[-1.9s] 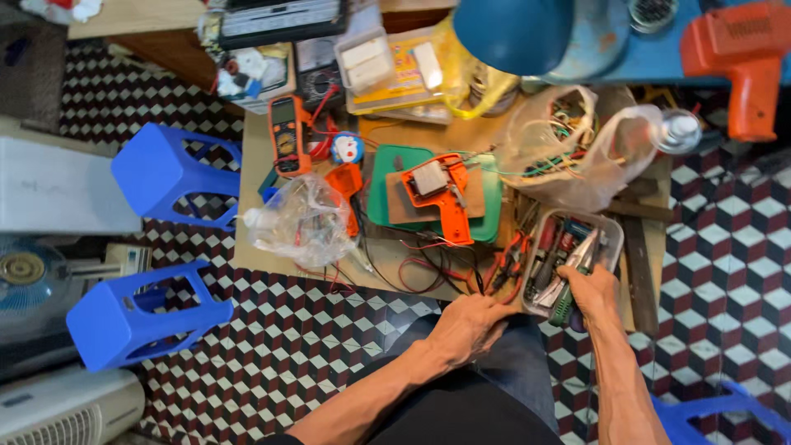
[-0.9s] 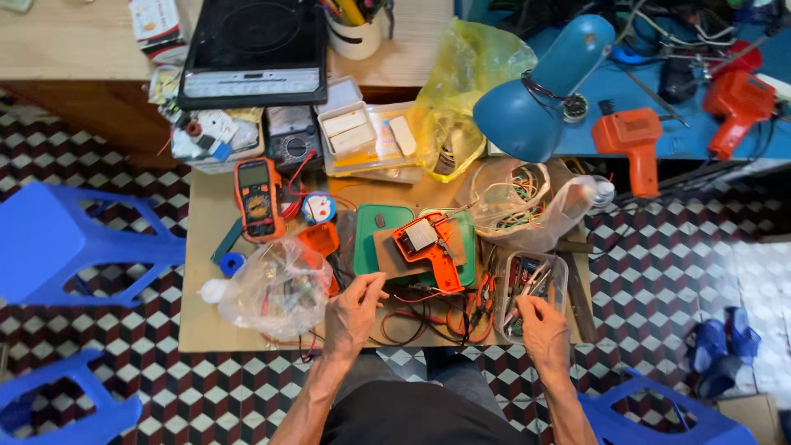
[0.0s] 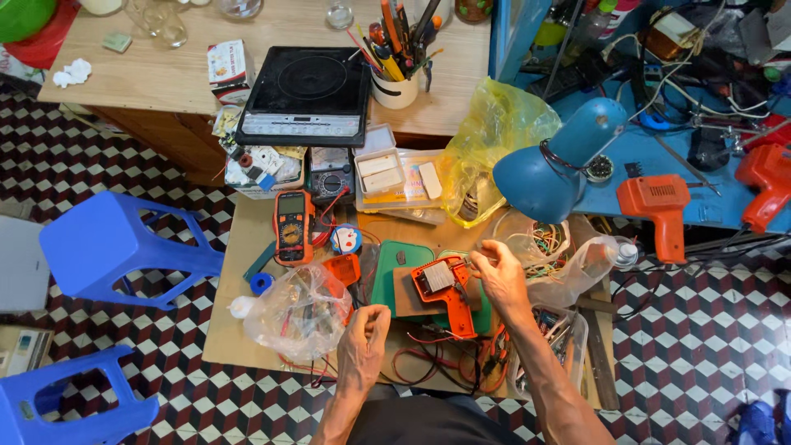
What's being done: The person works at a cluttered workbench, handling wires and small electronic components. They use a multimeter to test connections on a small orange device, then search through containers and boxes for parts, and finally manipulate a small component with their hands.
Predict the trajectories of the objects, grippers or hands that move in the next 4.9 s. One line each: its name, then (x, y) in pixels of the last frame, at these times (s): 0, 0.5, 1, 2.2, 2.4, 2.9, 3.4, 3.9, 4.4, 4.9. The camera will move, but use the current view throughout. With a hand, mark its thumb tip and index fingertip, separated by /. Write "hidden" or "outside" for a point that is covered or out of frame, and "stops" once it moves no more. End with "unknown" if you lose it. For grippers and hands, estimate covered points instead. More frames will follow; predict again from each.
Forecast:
clear plastic bag of wires: (554, 257) (554, 257) (550, 244) (620, 304) (510, 285) (172, 258) (237, 242) (229, 220) stops
yellow plastic bag: (492, 146) (492, 146) (492, 146) (492, 146) (492, 146) (492, 146) (492, 146) (492, 146) (502, 95) (448, 86)
left hand: (386, 314)/(382, 309) (420, 255)/(420, 242) (459, 274)/(463, 264) (543, 342)/(524, 260) (461, 352)/(415, 276) (210, 306)/(154, 290) (249, 275)/(242, 258) (256, 273)/(257, 279) (490, 130)/(491, 111) (398, 79)/(408, 78)
right hand: (473, 250)/(478, 241) (573, 255)/(578, 261) (595, 212)/(594, 212) (647, 295)/(625, 291) (535, 286)/(511, 284) (146, 236)/(156, 251) (216, 229)/(220, 217) (440, 216)/(449, 211) (480, 175)/(480, 169) (481, 161)/(482, 150)

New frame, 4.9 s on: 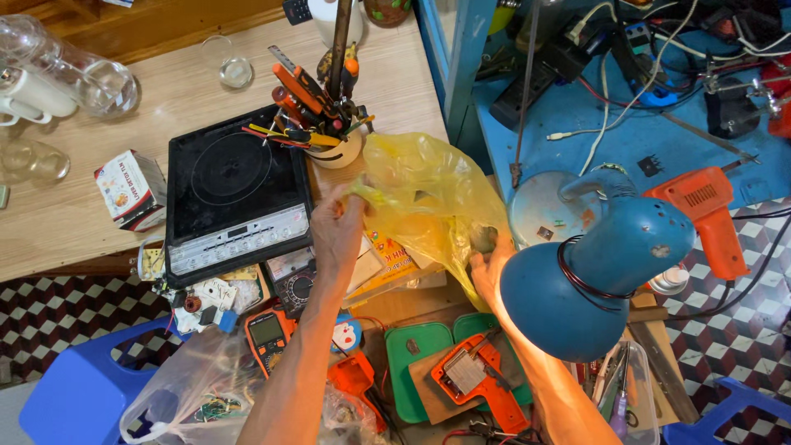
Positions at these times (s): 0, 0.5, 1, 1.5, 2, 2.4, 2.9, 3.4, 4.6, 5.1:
yellow plastic bag: (426, 204) (381, 202) (348, 189) (408, 154) (416, 79) (431, 184) stops
small metal component: hidden hidden hidden hidden hidden hidden hidden hidden (447, 307) (426, 347)
left hand: (356, 193)/(368, 185) (257, 204)/(254, 171) (314, 218)/(321, 207) (415, 177)/(407, 165) (435, 130)/(418, 94) (431, 172)/(428, 152) (469, 245)/(471, 231) (466, 250)/(469, 247) (429, 326)/(432, 322) (432, 361)/(426, 336)
right hand: (480, 249)/(476, 232) (442, 301)/(478, 260) (372, 312)/(356, 289) (474, 340)/(466, 323) (487, 318)/(483, 304) (486, 336)/(479, 321) (479, 339)/(475, 327) (478, 334)/(474, 321) (449, 317)/(445, 309) (435, 360)/(436, 344)

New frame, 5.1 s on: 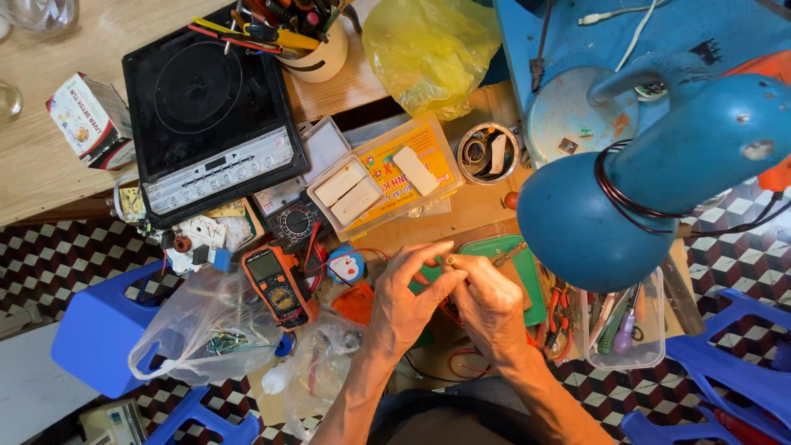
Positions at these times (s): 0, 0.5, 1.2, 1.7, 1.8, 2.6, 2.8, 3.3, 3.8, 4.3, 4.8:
round metal tin of parts: (487, 153) (487, 153) (487, 153) (487, 153) (487, 153) (502, 206) (498, 221) (505, 225) stops
white paper scrap: (498, 153) (498, 153) (498, 153) (498, 153) (498, 153) (507, 211) (498, 225) (500, 238) (547, 212) (551, 216) (555, 221)
small metal component: (442, 261) (428, 358) outside (547, 415) (564, 386) hidden hidden hidden hidden hidden hidden
left hand: (450, 275)/(443, 249) (418, 363)/(426, 355) outside (502, 339)/(498, 317) (502, 281)/(498, 259) (495, 242)/(497, 232) (484, 254)/(494, 237) (480, 248)/(470, 235) (486, 247)/(479, 235) (496, 234)/(498, 241) (501, 231)/(506, 234)
right hand: (453, 274)/(454, 257) (431, 382)/(427, 372) outside (548, 437)/(531, 417) (571, 409)/(556, 391) (596, 234)/(592, 229) (551, 220)/(545, 216) (550, 218)/(540, 213) (642, 234)/(623, 226) (654, 240)/(634, 231) (656, 244)/(634, 234)

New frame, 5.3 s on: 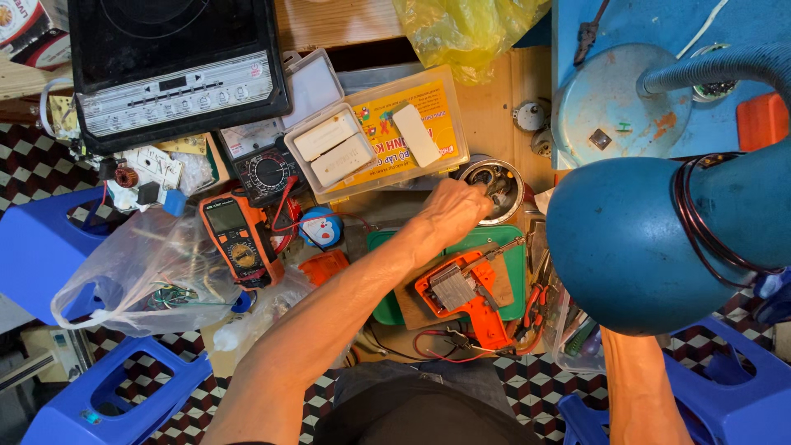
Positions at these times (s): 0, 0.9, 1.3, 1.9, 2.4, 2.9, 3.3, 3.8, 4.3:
left hand: (469, 209)/(472, 211) (491, 199)/(491, 199) (488, 195)/(491, 194) (481, 210)/(482, 194) (473, 188)/(477, 177) (478, 188)/(474, 187) (469, 187)/(458, 188) (482, 204)/(492, 196) (471, 196)/(475, 201)
right hand: (639, 237)/(619, 222) (635, 238)/(614, 222) (634, 237)/(611, 218) (626, 235)/(605, 217) (626, 236)/(605, 217) (625, 235)/(605, 215) (622, 233)/(604, 213) (620, 238)/(602, 215) (612, 240)/(602, 217)

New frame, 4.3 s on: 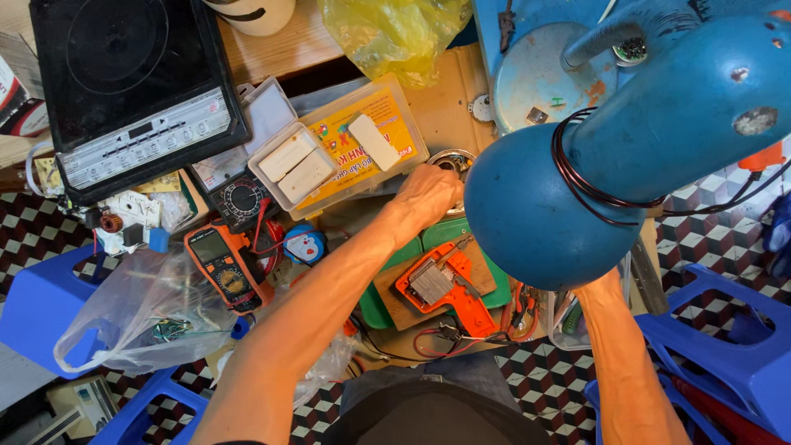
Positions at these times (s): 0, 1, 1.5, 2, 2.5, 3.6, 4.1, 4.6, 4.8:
left hand: (443, 194)/(448, 198) (427, 186)/(429, 182) (459, 170)/(452, 169) (470, 199)/(468, 199) (411, 221)/(413, 199) (452, 222)/(435, 166) (460, 221)/(441, 180) (451, 225)/(456, 207) (458, 218)/(450, 196)
right hand: (583, 215)/(571, 195) (580, 226)/(561, 212) (578, 230)/(560, 217) (573, 225)/(553, 211) (562, 217)/(541, 206) (563, 211)/(544, 195) (582, 194)/(563, 175) stops

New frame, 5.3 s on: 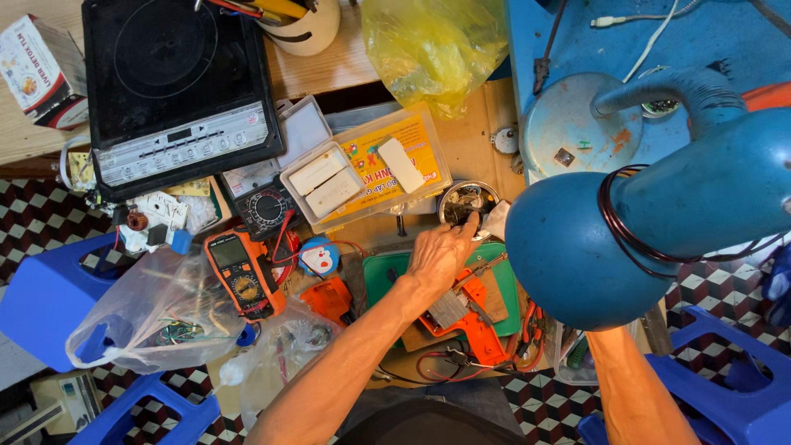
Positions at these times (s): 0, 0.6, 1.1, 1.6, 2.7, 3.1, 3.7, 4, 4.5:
white paper scrap: (496, 220) (488, 220) (493, 222) (502, 226) (513, 225) stops
left hand: (477, 243)/(475, 213) (479, 249)/(458, 205) (470, 246)/(476, 204) (461, 241)/(477, 207) (461, 248)/(488, 216) (461, 244)/(484, 206) (465, 248)/(488, 188) (463, 249)/(489, 193) (469, 241)/(492, 185)
right hand: (592, 243)/(575, 224) (586, 258)/(567, 241) (593, 252)/(574, 235) (606, 251)/(588, 234) (587, 227)/(572, 215) (605, 255)/(590, 242) (599, 246)/(586, 235) (597, 243)/(585, 232) (593, 245)/(581, 236)

